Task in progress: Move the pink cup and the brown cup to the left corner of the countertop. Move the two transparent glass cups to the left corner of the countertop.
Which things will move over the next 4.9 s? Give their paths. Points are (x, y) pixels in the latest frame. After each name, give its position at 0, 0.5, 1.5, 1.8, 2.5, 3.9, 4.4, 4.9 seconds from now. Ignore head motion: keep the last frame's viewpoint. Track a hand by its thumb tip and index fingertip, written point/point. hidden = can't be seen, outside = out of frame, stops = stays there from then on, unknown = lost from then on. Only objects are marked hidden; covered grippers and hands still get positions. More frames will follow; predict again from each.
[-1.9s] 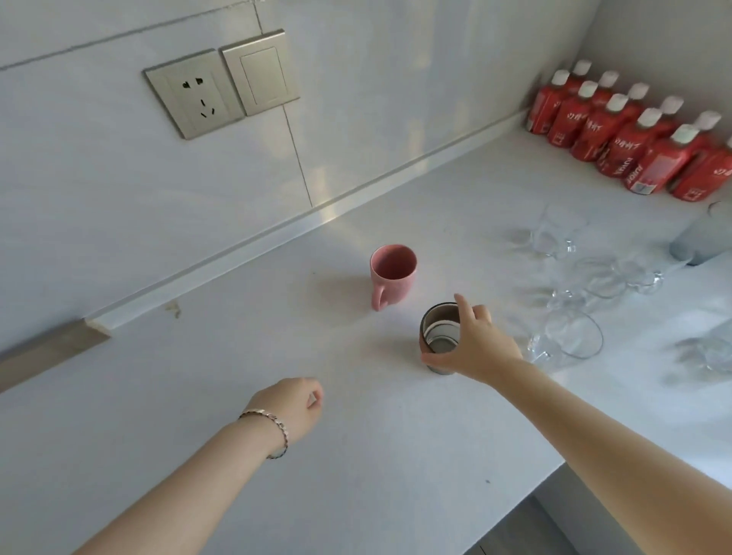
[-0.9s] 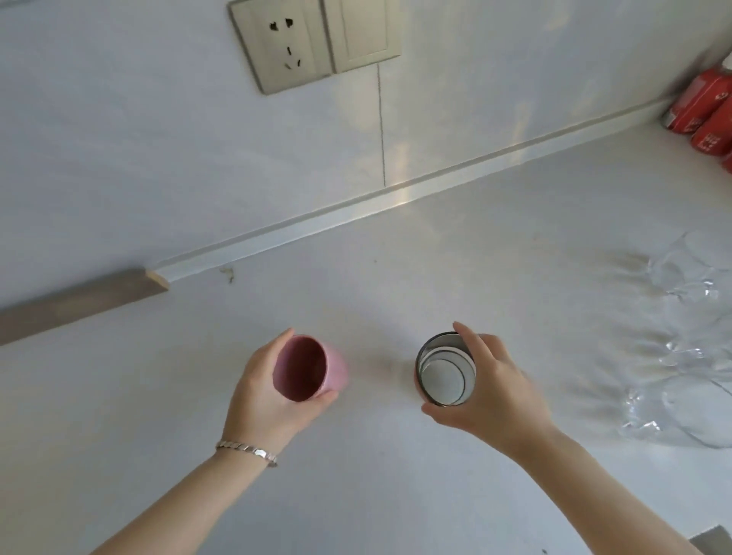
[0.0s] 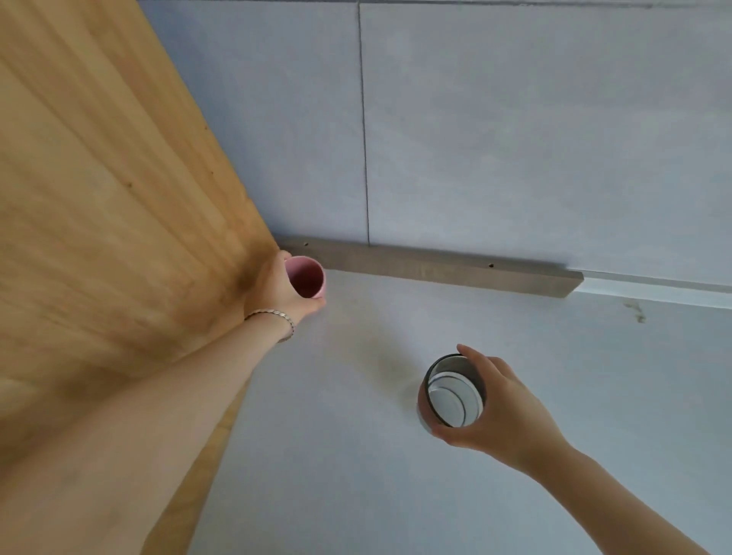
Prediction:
pink ceramic mug: (305, 279) (311, 260) (304, 271) stops
brown cup with orange band: (451, 394) (372, 288) (361, 271) stops
clear glass mug: outside outside outside outside outside (635, 491) (438, 304) (427, 276)
clear glass mug: outside outside outside outside outside outside (566, 411) (516, 356)
left hand: (331, 301)/(304, 267) (330, 279)/(303, 244) (534, 456)/(541, 469) outside outside outside/(647, 458) (466, 331)/(429, 280) (447, 291)/(417, 259)
right hand: (427, 431)/(452, 340) (350, 304)/(380, 250) (650, 521)/(640, 489) outside outside outside (550, 446)/(563, 364) (499, 375)/(517, 312)

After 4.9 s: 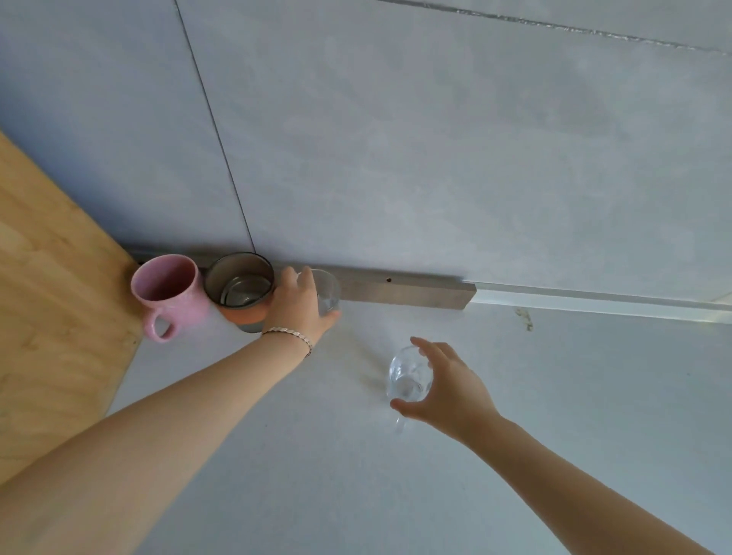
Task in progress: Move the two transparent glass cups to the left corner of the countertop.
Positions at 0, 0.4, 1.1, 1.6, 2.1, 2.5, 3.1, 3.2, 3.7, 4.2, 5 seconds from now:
clear glass mug: (409, 377) (370, 301) stops
clear glass mug: outside outside outside outside outside outside outside outside outside (582, 539) (425, 305)
clear glass mug: outside outside outside outside outside outside outside outside outside outside (276, 458)
left hand: (339, 310)/(308, 275) (339, 308)/(306, 264) (433, 415)/(433, 423) outside outside outside outside outside outside outside/(355, 552) (306, 499)/(270, 419)
right hand: (388, 402)/(409, 330) (353, 323)/(377, 268) (532, 467)/(526, 440) outside outside outside outside outside outside outside/(584, 482) (406, 330)/(449, 287)

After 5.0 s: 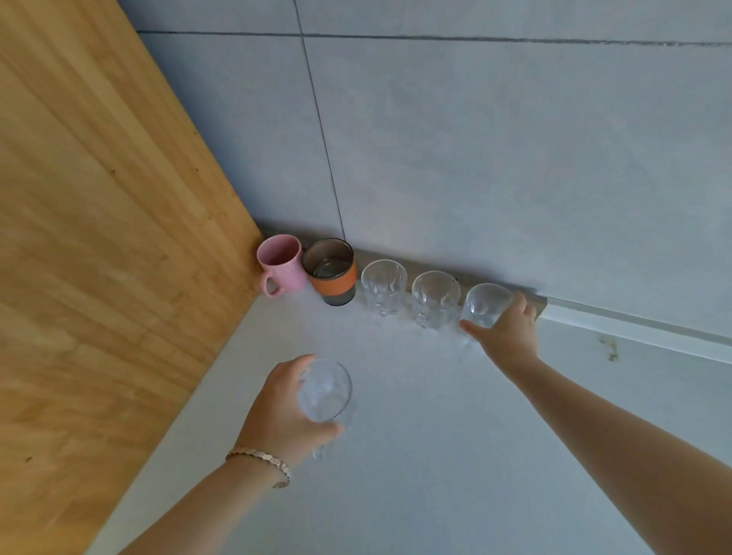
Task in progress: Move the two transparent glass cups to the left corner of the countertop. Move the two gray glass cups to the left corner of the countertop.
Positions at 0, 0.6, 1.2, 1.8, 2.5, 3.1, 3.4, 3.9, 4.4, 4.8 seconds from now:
clear glass mug: (324, 392) (252, 316) (253, 320) hidden hidden hidden hidden hidden hidden (245, 316)
left hand: (337, 427)/(323, 359) (247, 342)/(250, 303) (244, 343)/(240, 300) outside unknown
right hand: (459, 326)/(514, 296) (402, 427)/(414, 413) (381, 451)/(395, 434) outside unknown

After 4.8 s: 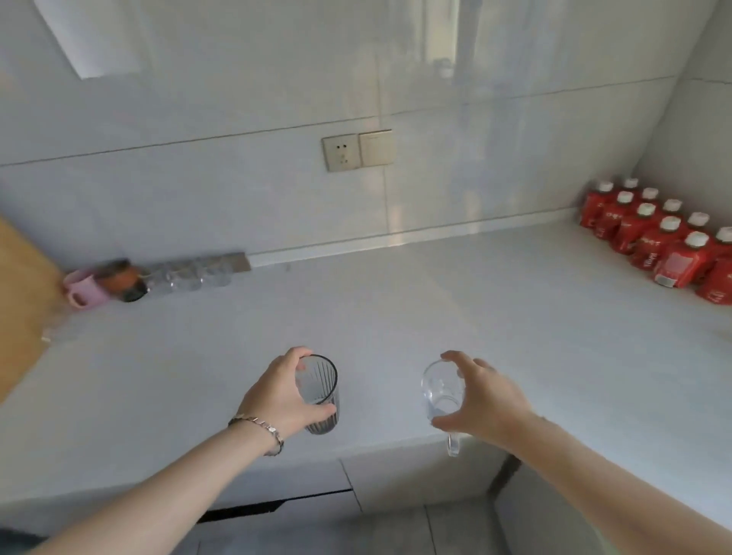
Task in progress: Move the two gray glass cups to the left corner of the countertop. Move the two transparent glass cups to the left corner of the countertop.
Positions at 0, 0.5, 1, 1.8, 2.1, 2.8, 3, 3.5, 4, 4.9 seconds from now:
clear glass mug: (444, 392) (172, 391) (133, 345) (153, 319) (141, 303) (135, 303) stops
gray ribbed glass tumbler: (317, 390) (35, 446) (38, 371) (112, 305) (111, 309) (114, 306) (103, 310) stops
left hand: (336, 407)/(315, 353) (27, 454)/(14, 405) (31, 367)/(13, 341) (102, 303)/(100, 283) (99, 307)/(100, 285) (101, 317)/(103, 293) (138, 299)/(144, 299) (340, 362)/(339, 364) (546, 418)/(546, 417) (689, 374)/(695, 376)
right hand: (430, 420)/(436, 351) (142, 419)/(163, 358) (108, 361)/(127, 320) (129, 327)/(155, 298) (116, 311)/(148, 286) (141, 322)/(161, 319) (180, 330)/(197, 328) (424, 451)/(442, 450) outside outside

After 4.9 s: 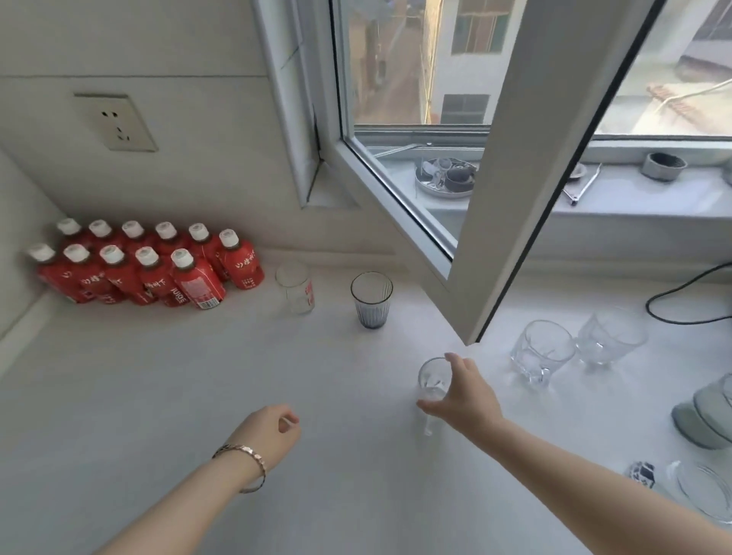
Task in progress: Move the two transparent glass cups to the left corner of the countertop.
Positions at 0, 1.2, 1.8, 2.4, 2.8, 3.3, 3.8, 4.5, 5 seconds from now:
clear faceted glass mug: (435, 385) (350, 409) outside hidden hidden hidden hidden hidden hidden
clear glass with red print: (296, 287) (217, 472) hidden hidden hidden hidden hidden hidden hidden
left hand: (297, 424)/(301, 421) (253, 480)/(209, 450) unknown
right hand: (418, 401)/(444, 356) (339, 447)/(334, 364) outside unknown

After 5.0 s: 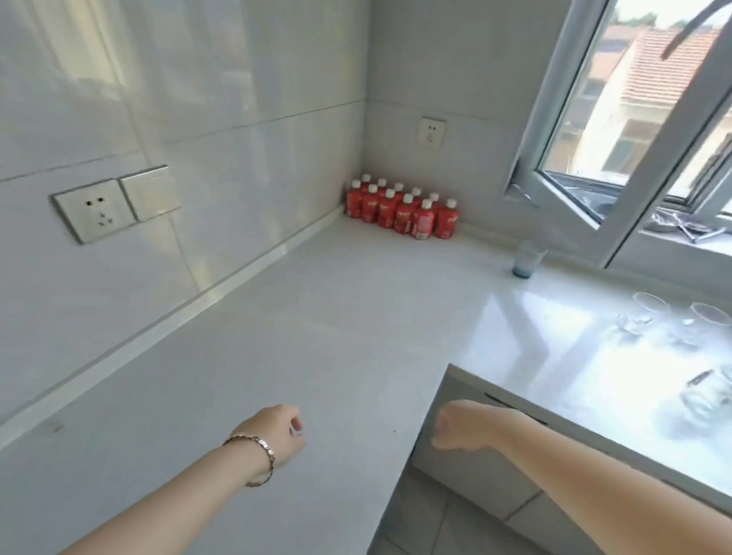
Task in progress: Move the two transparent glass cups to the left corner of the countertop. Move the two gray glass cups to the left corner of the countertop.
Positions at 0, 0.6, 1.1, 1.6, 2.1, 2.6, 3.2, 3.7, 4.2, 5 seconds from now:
gray ribbed glass tumbler: (527, 259) (527, 259) (527, 256) (531, 277) (542, 303) (485, 393) outside hidden hidden hidden
clear glass mug: (642, 314) (642, 314) (642, 314) (642, 314) (635, 313) (563, 341) outside outside outside outside
left hand: (300, 432)/(301, 428) (475, 312)/(471, 310) (544, 256)/(524, 230) (548, 275)/(537, 257) (579, 304)/(549, 278) (535, 388)/(485, 363) outside unknown
right hand: (432, 429)/(448, 436) (608, 342)/(605, 341) (604, 325)/(606, 329) (634, 310)/(636, 308) (634, 312)/(637, 295) (573, 354)/(537, 317) outside outside outside unknown

